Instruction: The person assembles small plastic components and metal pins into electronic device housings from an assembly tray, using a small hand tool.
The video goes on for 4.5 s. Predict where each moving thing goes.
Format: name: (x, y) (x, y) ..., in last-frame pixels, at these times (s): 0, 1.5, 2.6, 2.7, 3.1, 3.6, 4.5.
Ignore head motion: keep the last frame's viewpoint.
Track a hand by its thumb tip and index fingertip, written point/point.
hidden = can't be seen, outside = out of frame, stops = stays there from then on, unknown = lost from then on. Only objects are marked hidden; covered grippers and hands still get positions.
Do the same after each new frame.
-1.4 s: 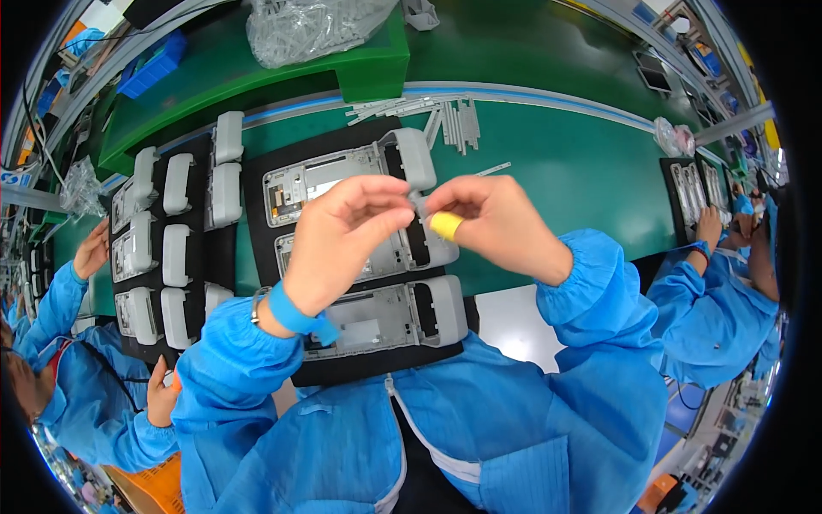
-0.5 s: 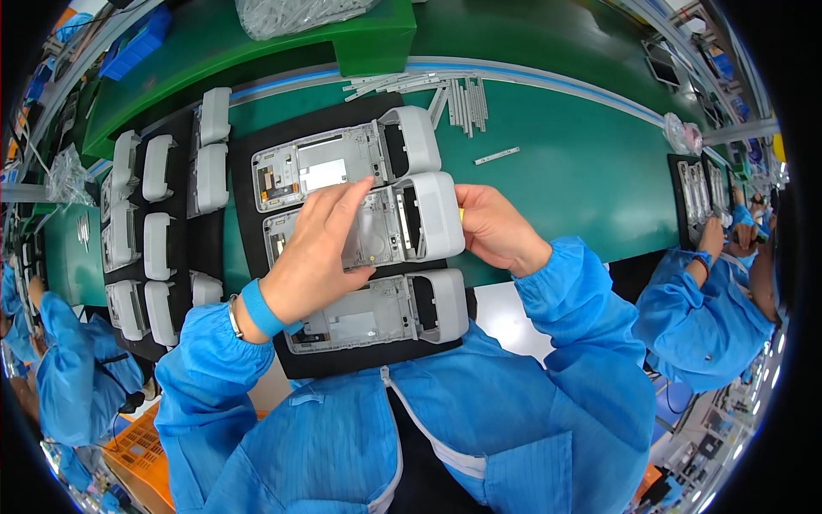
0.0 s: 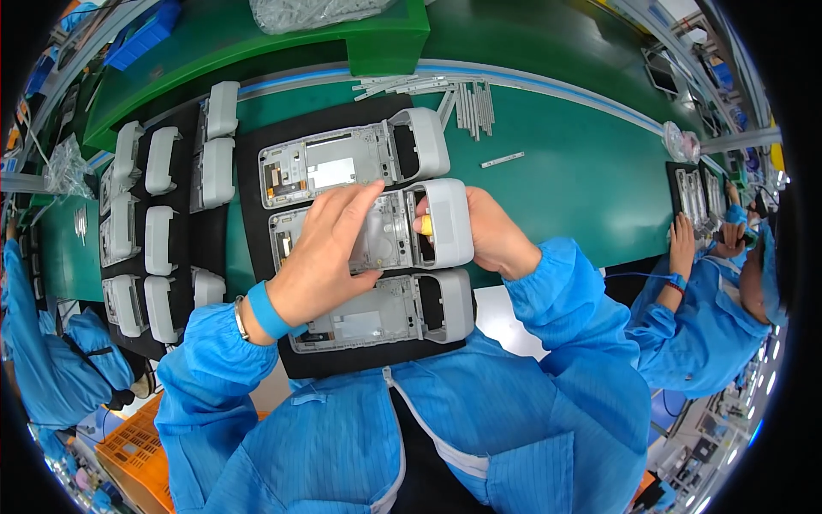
thin gray plastic strip: (502, 159) (519, 237) hidden hidden hidden hidden hidden
left hand: (366, 268)/(385, 183) (402, 349)/(404, 265) (373, 342)/(384, 277) (373, 343)/(383, 279) (373, 342)/(386, 280) (376, 342)/(393, 282) (280, 332)/(273, 299)
right hand: (416, 223)/(415, 209) (511, 256)/(509, 243) (426, 311)/(426, 289) (424, 313)/(429, 294) (435, 297)/(434, 276) (470, 274)/(463, 253) (459, 222)/(445, 218)

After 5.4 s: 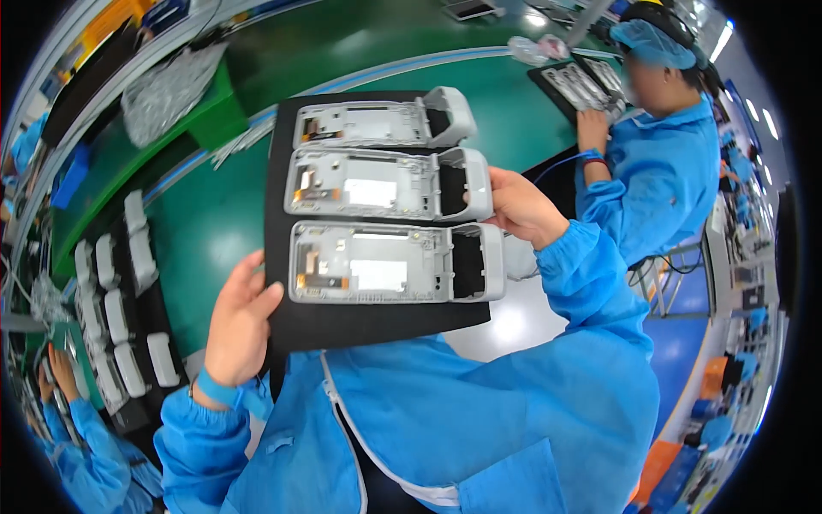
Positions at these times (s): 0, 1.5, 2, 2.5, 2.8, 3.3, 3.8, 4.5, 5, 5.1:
black foam tray: (379, 218) (475, 107) stops
gray device housing: (384, 122) hidden hidden hidden hidden hidden (508, 86) stops
gray device housing: (388, 184) hidden hidden hidden hidden hidden (484, 101) stops
gray device housing: (396, 262) (459, 115) stops
black foam tray with tape patch: (92, 329) (92, 329) (119, 360) (112, 357) (98, 371) (166, 318) (266, 303) (250, 270) stops
gray device housing: (85, 266) (85, 266) (95, 286) (90, 279) (72, 279) (136, 164) (236, 214) (228, 192) stops
gray device housing: (90, 316) (90, 316) (102, 335) (99, 333) (81, 339) (147, 254) (263, 271) (252, 244) (258, 250) (258, 250)
gray device housing: (107, 378) (107, 378) (129, 382) (123, 384) (103, 399) (179, 375) (289, 344) (276, 314) stops
thin gray plastic strip: hidden hidden hidden hidden hidden hidden hidden hidden (294, 118) (277, 111)
left hand: (279, 289)/(275, 248) (124, 454)/(122, 459) (144, 425)/(139, 423) (133, 432)/(128, 429) (119, 450)/(110, 446) (194, 468)/(168, 426) (313, 408)/(305, 389) (300, 379)/(312, 369) (272, 420)/(284, 406) (248, 409)/(256, 389)
right hand: (467, 198)/(455, 179) (348, 81)/(333, 75) (85, 270)/(95, 249) (81, 258)/(89, 243) (60, 261)/(69, 245) (118, 134)/(137, 124) (229, 185)/(232, 180) (302, 105)/(290, 107) (306, 103)/(301, 100) (295, 108)/(288, 103)

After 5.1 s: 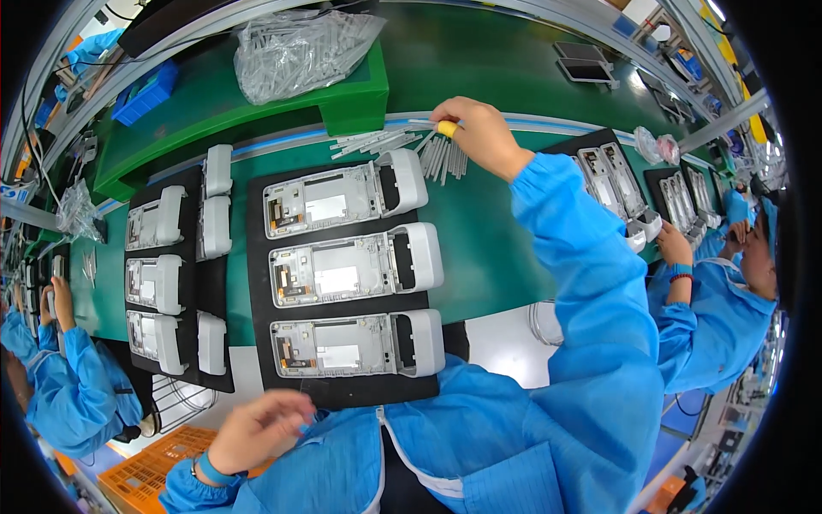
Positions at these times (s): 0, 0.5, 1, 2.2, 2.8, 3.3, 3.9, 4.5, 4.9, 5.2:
thin gray plastic strip: (425, 122) (397, 217) (455, 188) hidden hidden hidden hidden hidden hidden hidden
thin gray plastic strip: hidden hidden hidden hidden hidden (441, 127) (453, 242) (409, 262) (402, 239) hidden
left hand: (302, 423)/(312, 402) (374, 212)/(375, 203) (341, 227)/(340, 168) (345, 230)/(345, 155) (342, 225)/(347, 161) (335, 224)/(337, 172) (358, 291)/(373, 226) (358, 290)/(367, 219) stops
right hand: (445, 129)/(440, 120) (420, 229)/(416, 211) (455, 173)/(451, 171) (384, 185)/(385, 180) (461, 119)/(456, 113) (454, 125)/(446, 121) (457, 247)/(450, 234) (415, 253)/(402, 234) (403, 257)/(396, 241) (398, 264)/(396, 243)

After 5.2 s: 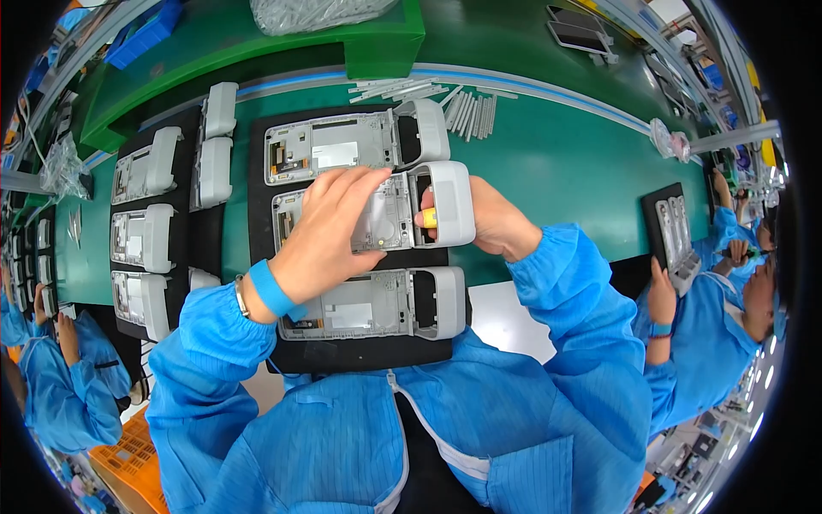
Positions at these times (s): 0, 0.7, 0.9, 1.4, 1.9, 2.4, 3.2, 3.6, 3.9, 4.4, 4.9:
thin gray plastic strip: (497, 93) (497, 93) (497, 93) (495, 95) (442, 227) (510, 250) (435, 318) hidden hidden hidden hidden
left hand: (373, 252)/(389, 173) (370, 253)/(394, 184) (354, 254)/(358, 183) (335, 256)/(335, 187) (404, 249)/(405, 219) (420, 326)/(417, 248) (368, 334)/(384, 259) (371, 338)/(385, 265) (370, 338)/(386, 266) (372, 337)/(390, 266) (255, 369)/(226, 346)
right hand: (418, 222)/(414, 200) (490, 120)/(498, 100) (494, 122)/(501, 105) (509, 99)/(498, 90) (435, 224)/(422, 218) (503, 214)/(497, 206) (443, 284)/(429, 272) (424, 303)/(417, 277) (419, 302)/(425, 284) (440, 290)/(440, 268) (464, 205)/(445, 190)

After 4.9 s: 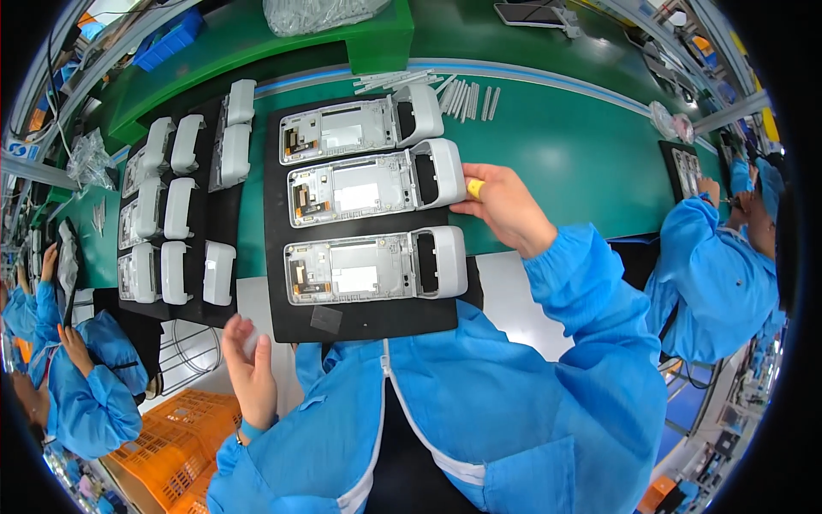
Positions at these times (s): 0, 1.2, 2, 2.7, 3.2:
black foam tray with tape patch: (362, 218) (551, 173) (596, 161) hidden hidden
gray device housing: (361, 126) (627, 122) (643, 140) hidden hidden
gray device housing: (375, 184) (615, 162) (624, 155) hidden hidden
gray device housing: (375, 266) (585, 210) (597, 158) hidden hidden
black foam tray: (141, 225) (141, 225) (141, 225) (141, 225) (191, 219)
gray device housing: (148, 154) (148, 154) (148, 154) (148, 154) (180, 143)
gray device housing: (139, 213) (139, 213) (139, 213) (139, 213) (186, 193)
gray device housing: (139, 275) (139, 275) (139, 275) (139, 275) (190, 249)
left hand: (263, 339)/(236, 315) (455, 174)/(452, 148) (539, 107)/(521, 95) (134, 358)/(114, 340) (149, 308)/(156, 303)
right hand: (463, 179)/(445, 168) (632, 191)/(629, 176) (641, 216)/(640, 205) (235, 92)/(219, 102) (183, 109)/(194, 105)

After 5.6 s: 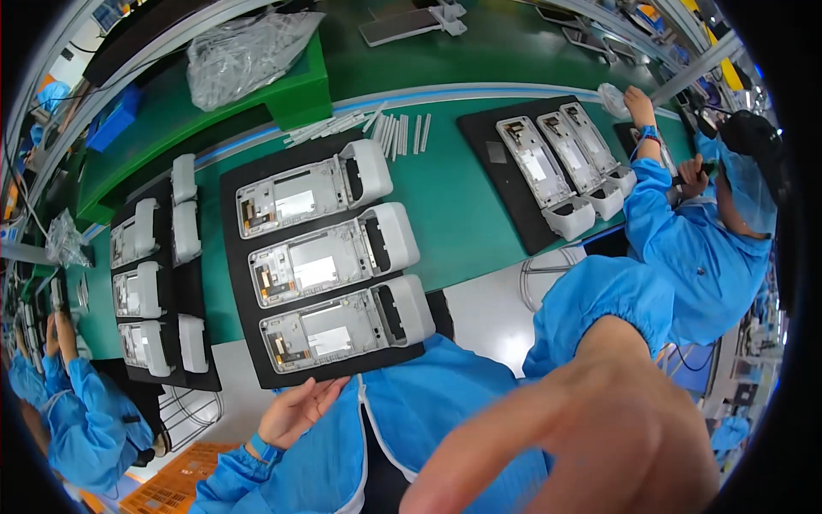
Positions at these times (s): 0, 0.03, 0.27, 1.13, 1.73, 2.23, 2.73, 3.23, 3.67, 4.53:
thin gray plastic strip: (425, 132) (425, 132) (425, 132) (422, 140) (427, 141) (383, 145) (337, 168) hidden hidden hidden
thin gray plastic strip: (417, 134) (417, 134) (417, 134) (417, 134) (417, 134) (417, 134) (417, 134) (417, 134) (417, 134) (359, 143)
left hand: (312, 379)/(336, 373) (310, 380)/(335, 375) (294, 386)/(323, 388) (233, 341)/(237, 320) (316, 218)/(315, 160) (312, 211)/(305, 136) (314, 212)/(303, 138) (315, 214)/(303, 138) (315, 217)/(313, 148) (343, 296)/(342, 224)
right hand: (411, 268)/(371, 262) (417, 262)/(380, 256) (448, 220)/(425, 215) (440, 137)/(427, 128) (451, 152)/(437, 141) (387, 149)/(383, 151) (346, 167)/(343, 161) (337, 170)/(342, 164) (433, 133)/(421, 123) (438, 206)/(429, 189)

